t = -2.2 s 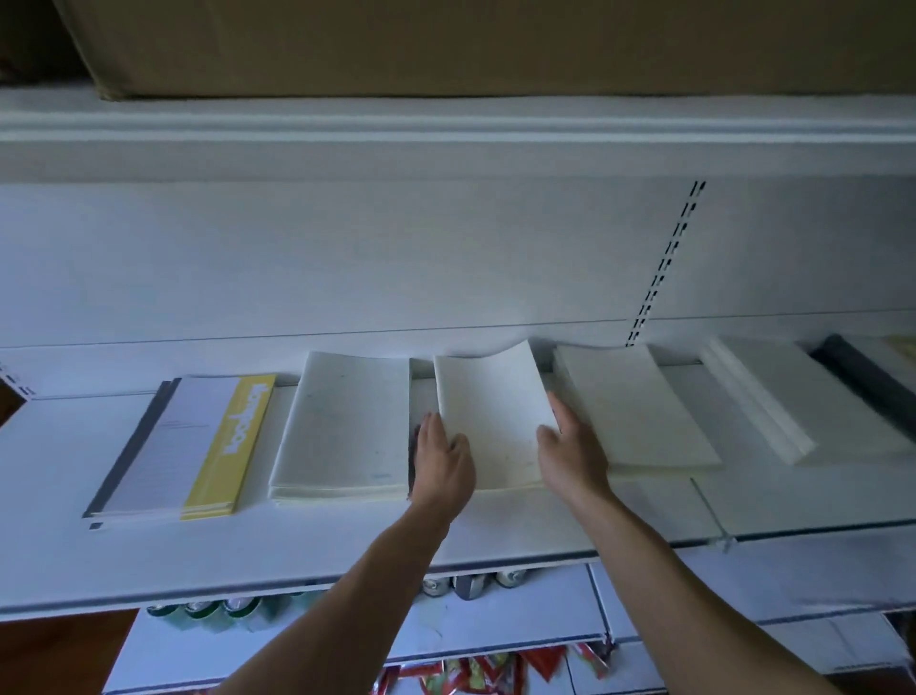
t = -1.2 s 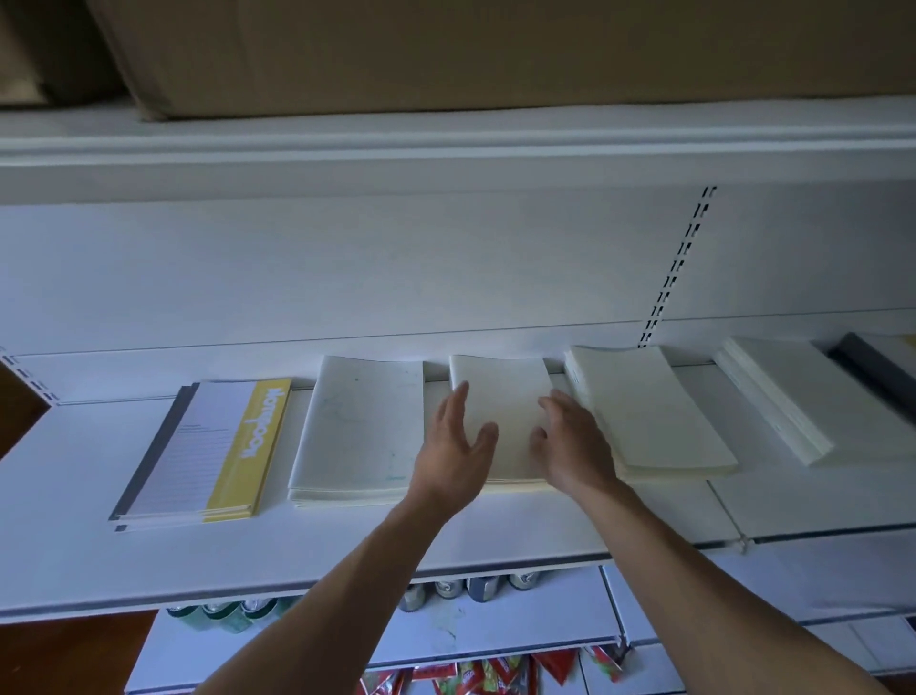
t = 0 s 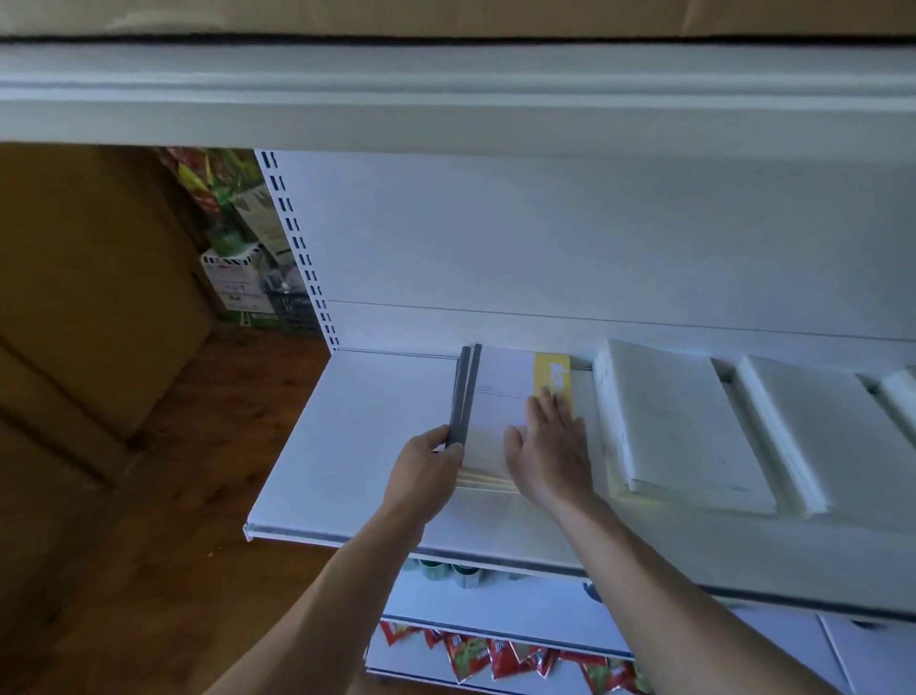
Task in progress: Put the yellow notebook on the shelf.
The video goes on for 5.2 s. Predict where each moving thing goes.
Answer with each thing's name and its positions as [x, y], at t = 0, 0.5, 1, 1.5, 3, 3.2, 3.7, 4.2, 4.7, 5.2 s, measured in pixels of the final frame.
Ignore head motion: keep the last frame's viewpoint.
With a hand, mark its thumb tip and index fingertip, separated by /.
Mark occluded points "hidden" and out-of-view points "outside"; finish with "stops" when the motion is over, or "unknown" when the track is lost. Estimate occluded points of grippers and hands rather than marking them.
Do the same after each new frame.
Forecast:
bunch of yellow-striped notebooks: [508, 410] [509, 408] [503, 390] [618, 369] outside outside outside outside outside outside
left hand: [454, 448]/[475, 433] [455, 430]/[458, 411] [461, 399]/[467, 383] [562, 399]/[578, 379] outside outside outside outside outside outside
right hand: [514, 421]/[530, 398] [514, 419]/[532, 389] [505, 405]/[532, 371] [651, 396]/[655, 376] outside outside outside outside outside outside

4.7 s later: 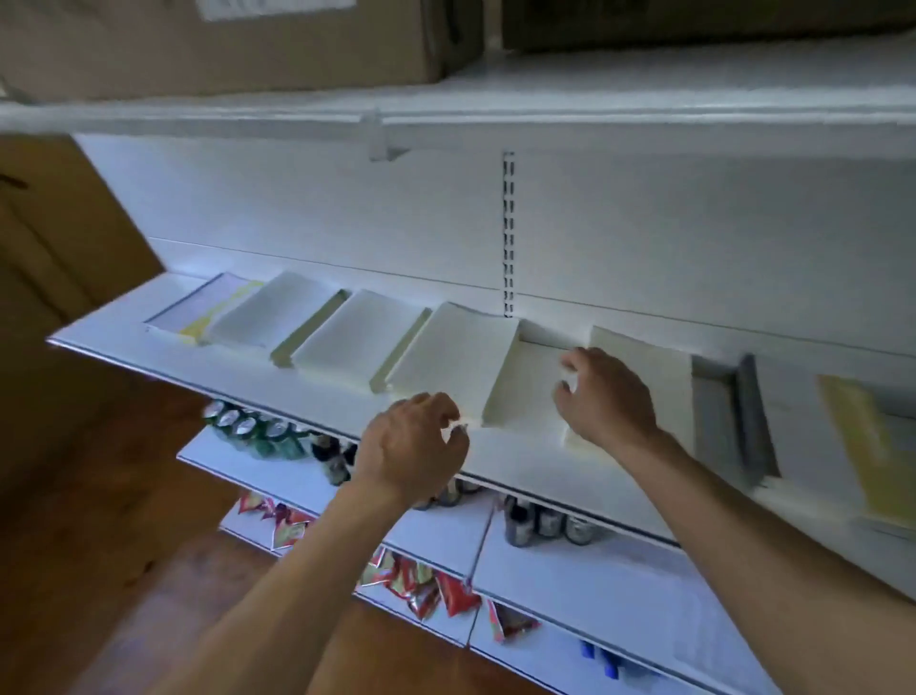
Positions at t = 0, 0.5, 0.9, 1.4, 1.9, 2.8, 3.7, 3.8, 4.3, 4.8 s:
bunch of yellow-striped notebooks: [205, 305] [205, 305] [205, 305] [205, 305] [202, 299] [174, 260] [360, 573] [405, 621] outside outside
left hand: [461, 420]/[462, 411] [97, 443]/[105, 434] [108, 356]/[115, 358] [152, 307]/[163, 304] [149, 313]/[172, 312] [128, 275]/[132, 271] [311, 528]/[335, 513] [356, 573]/[379, 563] [851, 627]/[875, 619] outside
right hand: [561, 376]/[563, 355] [194, 380]/[206, 364] [160, 326]/[173, 316] [176, 312]/[203, 301] [166, 310]/[207, 308] [164, 270]/[191, 251] [348, 638]/[365, 619] outside/[410, 679] outside outside

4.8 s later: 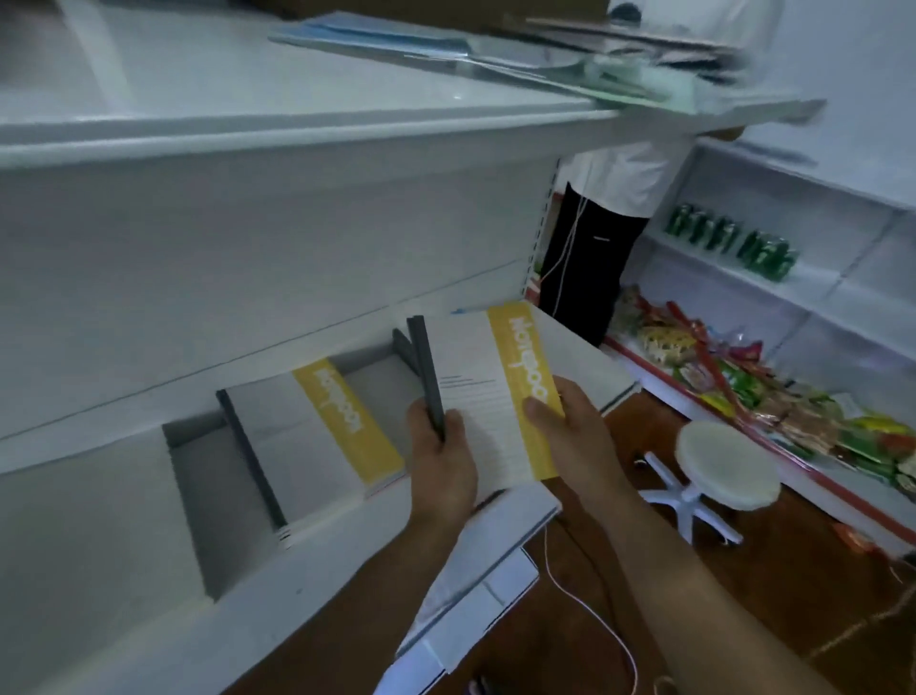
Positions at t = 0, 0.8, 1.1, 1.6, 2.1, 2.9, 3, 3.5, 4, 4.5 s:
bunch of yellow-striped notebooks: [487, 398] [475, 362] stops
left hand: [448, 409]/[447, 395] [450, 368]/[419, 355] [460, 360]/[423, 355] [438, 387]/[422, 379] unknown
right hand: [529, 397]/[529, 379] [501, 352]/[499, 324] [501, 355]/[496, 327] [463, 341]/[455, 333] outside unknown

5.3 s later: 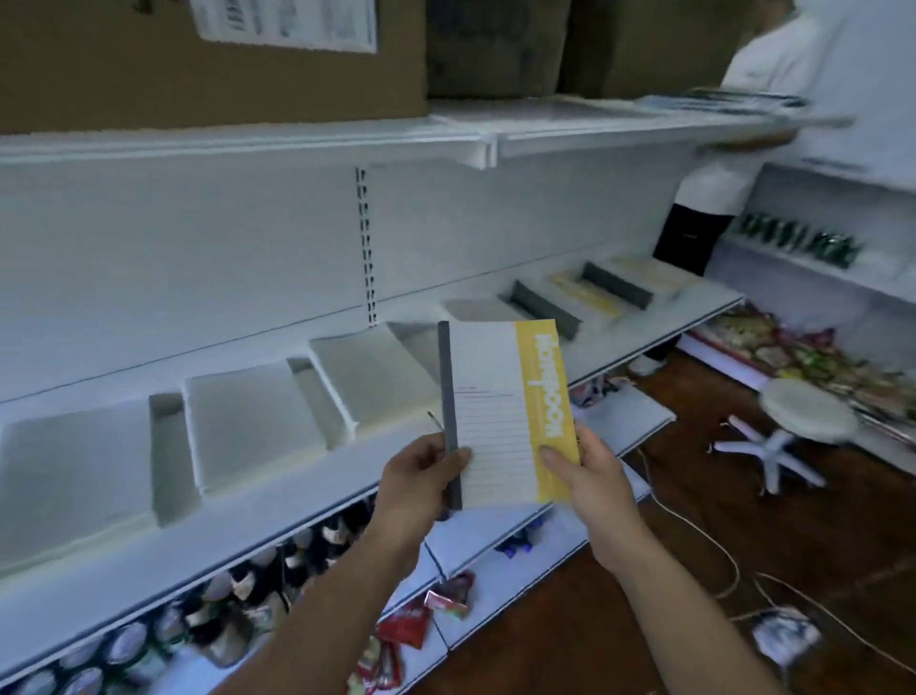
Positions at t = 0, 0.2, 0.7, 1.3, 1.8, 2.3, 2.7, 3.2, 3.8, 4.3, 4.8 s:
bunch of yellow-striped notebooks: [507, 413] [596, 401] [641, 301] [572, 290] [570, 298] [565, 300] [568, 299] [562, 291] stops
left hand: [463, 455]/[468, 454] [562, 428]/[568, 425] [624, 313]/[615, 298] [574, 302]/[550, 296] [566, 295]/[551, 285] [560, 298]/[548, 290] [565, 290]/[549, 289] [559, 297]/[549, 296] [271, 674]/[232, 684] outside outside
right hand: [539, 449]/[539, 422] [626, 432]/[632, 410] [669, 317]/[670, 302] [599, 286]/[589, 285] [592, 298]/[580, 284] [587, 294]/[579, 280] [589, 296]/[578, 282] [572, 279]/[560, 273] [261, 522]/[226, 506] outside outside

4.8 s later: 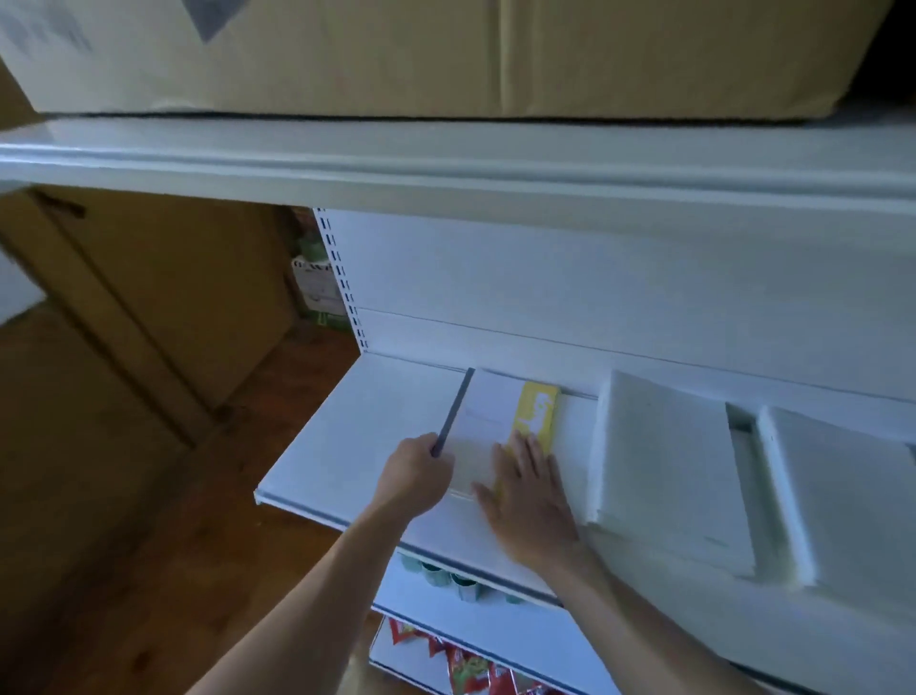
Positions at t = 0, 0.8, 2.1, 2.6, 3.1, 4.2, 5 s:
yellow-striped notebook: [497, 430] [482, 406] hidden hidden outside outside hidden
yellow-striped notebook: hidden [447, 399] hidden hidden hidden outside hidden
yellow-striped notebook: hidden [447, 400] hidden hidden hidden outside outside
left hand: [442, 453]/[447, 463] [431, 423]/[431, 418] unknown
right hand: [477, 477]/[497, 436] [476, 443]/[518, 397] unknown

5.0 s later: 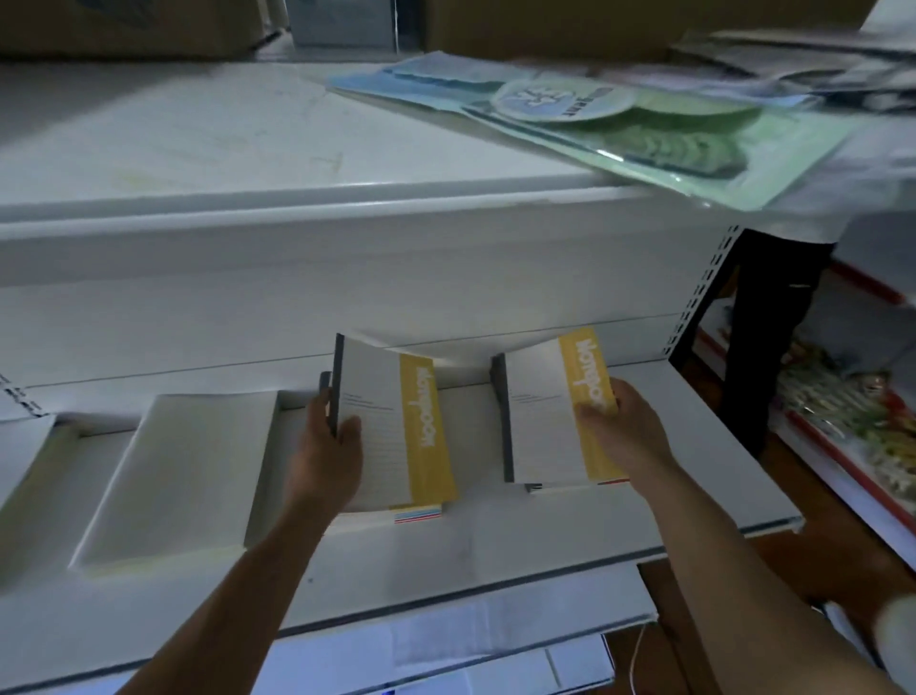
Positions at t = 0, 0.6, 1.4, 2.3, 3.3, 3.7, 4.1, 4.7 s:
yellow-striped notebook: [389, 427] [382, 437] [370, 443] stops
left hand: [354, 412]/[346, 387] [367, 436]/[349, 400] [255, 463]/[246, 441] outside outside outside outside outside
right hand: [580, 405]/[582, 391] [535, 422]/[535, 392] [452, 411]/[452, 398] outside outside outside outside outside

